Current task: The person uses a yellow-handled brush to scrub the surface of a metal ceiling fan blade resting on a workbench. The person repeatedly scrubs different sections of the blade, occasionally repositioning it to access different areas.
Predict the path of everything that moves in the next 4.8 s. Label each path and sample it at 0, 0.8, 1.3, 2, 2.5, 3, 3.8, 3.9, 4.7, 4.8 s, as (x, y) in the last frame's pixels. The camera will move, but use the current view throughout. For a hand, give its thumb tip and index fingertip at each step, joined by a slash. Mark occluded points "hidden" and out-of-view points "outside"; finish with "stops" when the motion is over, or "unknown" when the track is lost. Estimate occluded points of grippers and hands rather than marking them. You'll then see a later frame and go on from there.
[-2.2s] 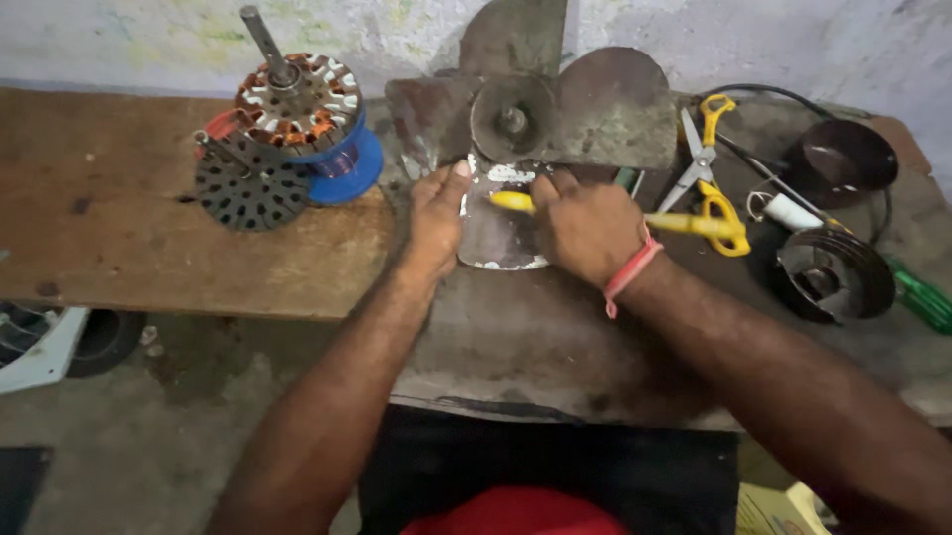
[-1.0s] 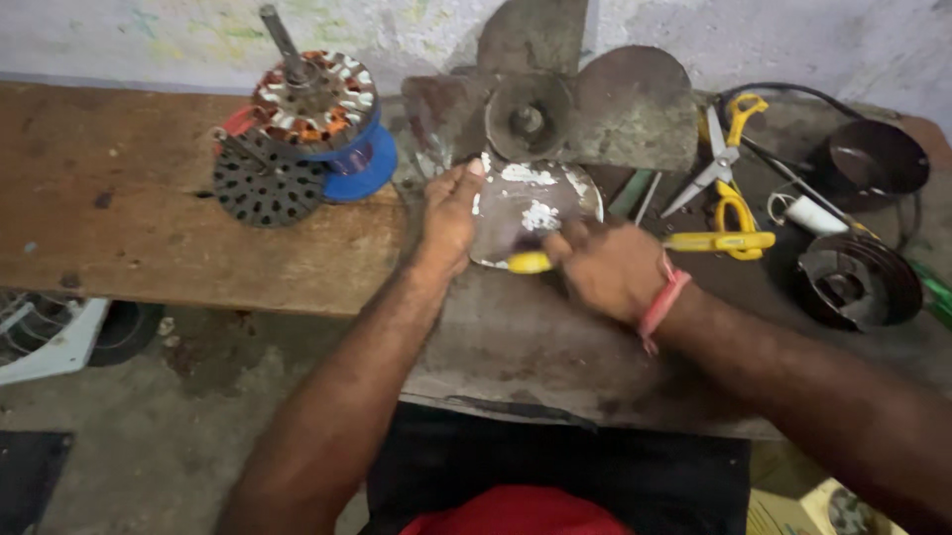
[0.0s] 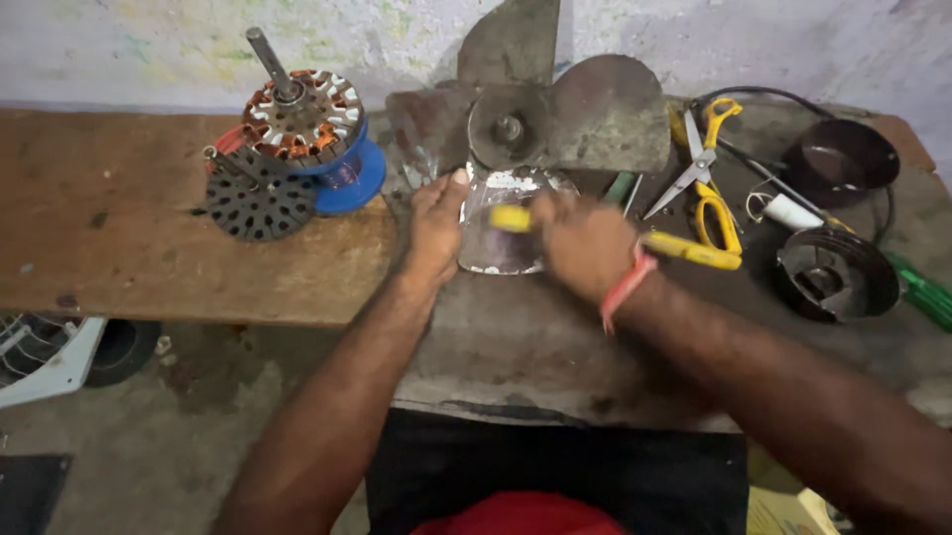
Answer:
large yellow-handled scissors: (617, 238) (611, 259) (621, 246) (609, 260) (620, 256) (760, 150) (701, 231) (701, 231) (698, 222) (698, 222)
left hand: (460, 177)/(481, 183) (458, 174)/(479, 182) (460, 173)/(480, 183) (458, 173)/(479, 182) (461, 172)/(478, 183) (492, 191)/(470, 172) (473, 185)/(471, 174) (473, 183)/(467, 175) (463, 193)/(448, 161) (465, 195)/(443, 161)
right hand: (554, 217)/(553, 202) (547, 244)/(543, 228) (555, 232)/(553, 215) (539, 254)/(533, 233) (554, 263)/(547, 246) (726, 133)/(716, 114) (676, 253)/(663, 225) (689, 260)/(668, 221) (652, 140)/(660, 116) (654, 146)/(659, 110)

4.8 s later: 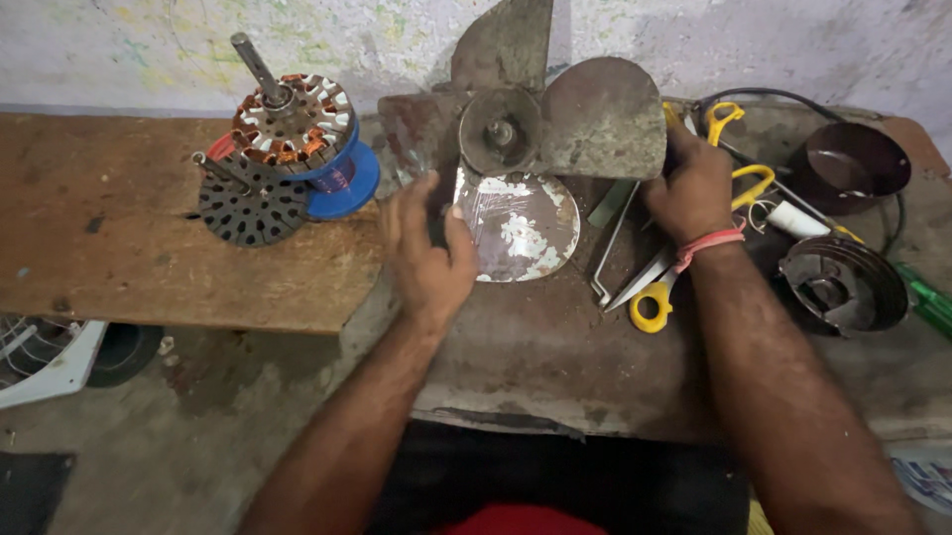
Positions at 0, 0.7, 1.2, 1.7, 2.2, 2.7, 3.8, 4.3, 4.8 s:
large yellow-handled scissors: (689, 242) (689, 242) (689, 242) (689, 242) (689, 242) (689, 242) (676, 237) (661, 224) (586, 220)
copper-wound motor stator with shaft: (292, 122) (289, 116) (204, 52) hidden hidden hidden hidden hidden hidden
blue wire spool: (336, 178) (335, 170) (294, 69) hidden hidden hidden hidden hidden hidden
left hand: (451, 214)/(427, 181) (284, 116)/(315, 126) (211, 101)/(208, 55) (321, 374)/(314, 361) (382, 435)/(379, 431) (410, 292)/(402, 287) (481, 188)/(496, 177) (474, 172)/(495, 175) (451, 160)/(489, 165)
right hand: (644, 162)/(649, 126) (637, 165)/(643, 144) (640, 175)/(645, 154) (634, 172)/(636, 154) (650, 163)/(655, 144) (679, 155)/(687, 155) (680, 266)/(649, 236) (619, 235)/(603, 212) (540, 223)/(539, 207)

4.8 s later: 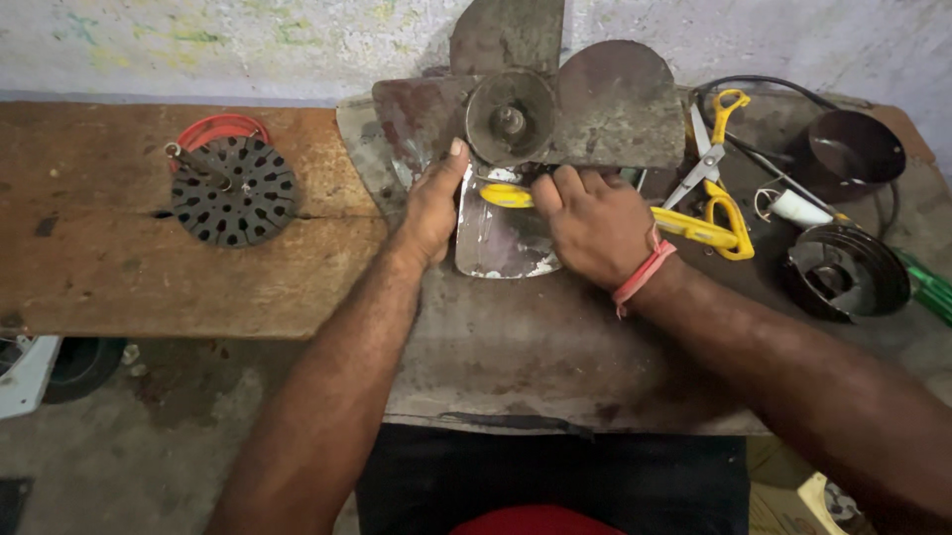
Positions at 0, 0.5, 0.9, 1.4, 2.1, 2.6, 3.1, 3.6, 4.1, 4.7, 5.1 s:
large yellow-handled scissors: (613, 213) (623, 218) (622, 231) (642, 222) (654, 249) (652, 258) (666, 255) (696, 220) (701, 236) (687, 198) (686, 197)
left hand: (457, 145)/(494, 152) (463, 147)/(495, 160) (465, 148)/(499, 162) (468, 151)/(502, 170) (468, 152)/(503, 170) (459, 151)/(492, 157) (464, 155)/(495, 163) (499, 197)/(506, 173) stops
right hand: (556, 214)/(555, 198) (562, 220)/(561, 205) (568, 214)/(569, 196) (580, 215)/(584, 194) (596, 248)/(589, 217) (588, 244)/(586, 223) (605, 258)/(600, 231) (628, 221)/(626, 200) (636, 239)/(628, 222) (629, 202)/(628, 193) (631, 207)/(624, 188)

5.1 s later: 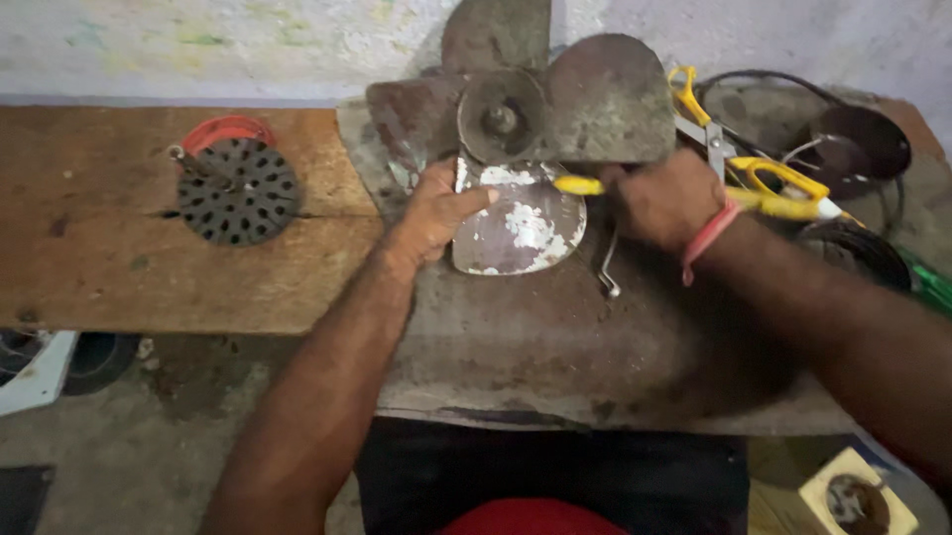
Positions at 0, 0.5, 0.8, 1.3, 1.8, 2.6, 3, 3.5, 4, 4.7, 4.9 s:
large yellow-handled scissors: (687, 195) (697, 219) (699, 198) (719, 227) (715, 237) (722, 236) (724, 243) (732, 241) (703, 244) (696, 196) (708, 243)
right hand: (632, 205)/(625, 186) (629, 224)/(623, 204) (640, 212)/(636, 189) (655, 233)/(633, 202) (657, 244)/(634, 214) (655, 239)/(639, 214) (664, 249)/(641, 214) (666, 231)/(669, 209) (635, 242)/(620, 212) (635, 202)/(639, 191) (637, 241)/(621, 213)

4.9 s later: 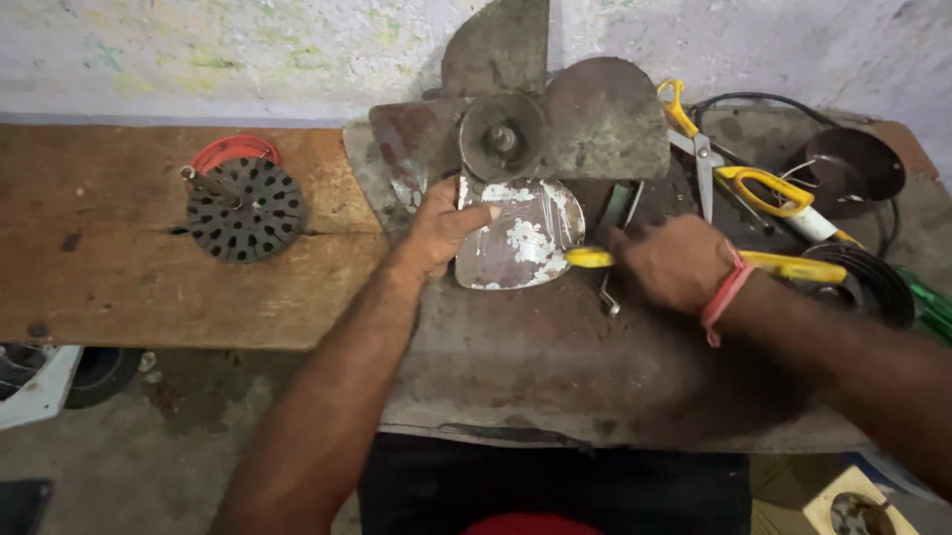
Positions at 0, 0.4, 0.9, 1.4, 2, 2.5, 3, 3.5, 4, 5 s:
four-bladed metal fan: (501, 140) (496, 138) (503, 133) (549, 111) (507, 122) stops
large yellow-handled scissors: (702, 260) (740, 227) (735, 119) (750, 127) (760, 126) (758, 127) (755, 130) (683, 205) (634, 220) (661, 233)
left hand: (492, 212)/(499, 187) (480, 188)/(488, 187) (487, 139)/(478, 144) (528, 87)/(505, 74) (504, 92)/(491, 85) (502, 199)/(479, 206) (514, 204)/(514, 186) (495, 182)/(514, 183) (477, 169)/(501, 170) (478, 169)/(504, 173)
right hand: (633, 258)/(616, 231) (671, 229)/(677, 207) (744, 103)/(742, 116) (738, 117)/(752, 108) (749, 113)/(755, 110) (753, 108)/(760, 107) (759, 106)/(759, 112) (612, 222)/(610, 210) (575, 213)/(569, 186) (591, 223)/(588, 208)

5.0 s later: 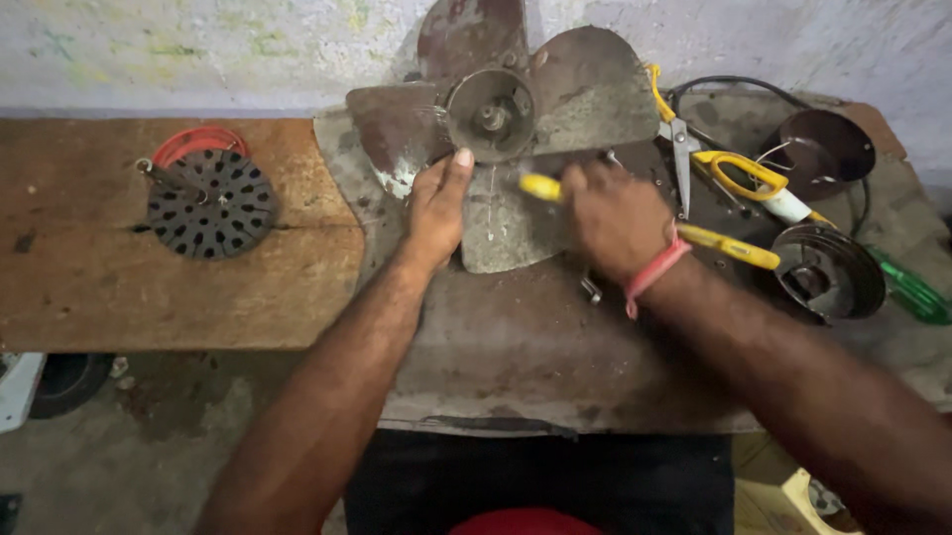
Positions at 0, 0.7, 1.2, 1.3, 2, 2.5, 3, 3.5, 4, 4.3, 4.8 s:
large yellow-handled scissors: (649, 220) (623, 274) (633, 240) (643, 224) (649, 234) (658, 222) (659, 274) (658, 272) (665, 219) (652, 267) (666, 215)
left hand: (462, 158)/(488, 161) (459, 157)/(481, 171) (461, 157)/(482, 173) (469, 157)/(481, 181) (463, 157)/(484, 171) (470, 159)/(490, 173) (468, 156)/(483, 179) (463, 157)/(480, 166) stops
right hand: (579, 211)/(575, 197) (558, 272)/(552, 257) (566, 234)/(565, 216) (566, 206)/(567, 190) (581, 223)/(579, 207) (583, 201)/(585, 186) (580, 263)/(575, 230) (583, 263)/(584, 246) (591, 212)/(592, 194) (577, 248)/(576, 234) (585, 197)/(590, 179)

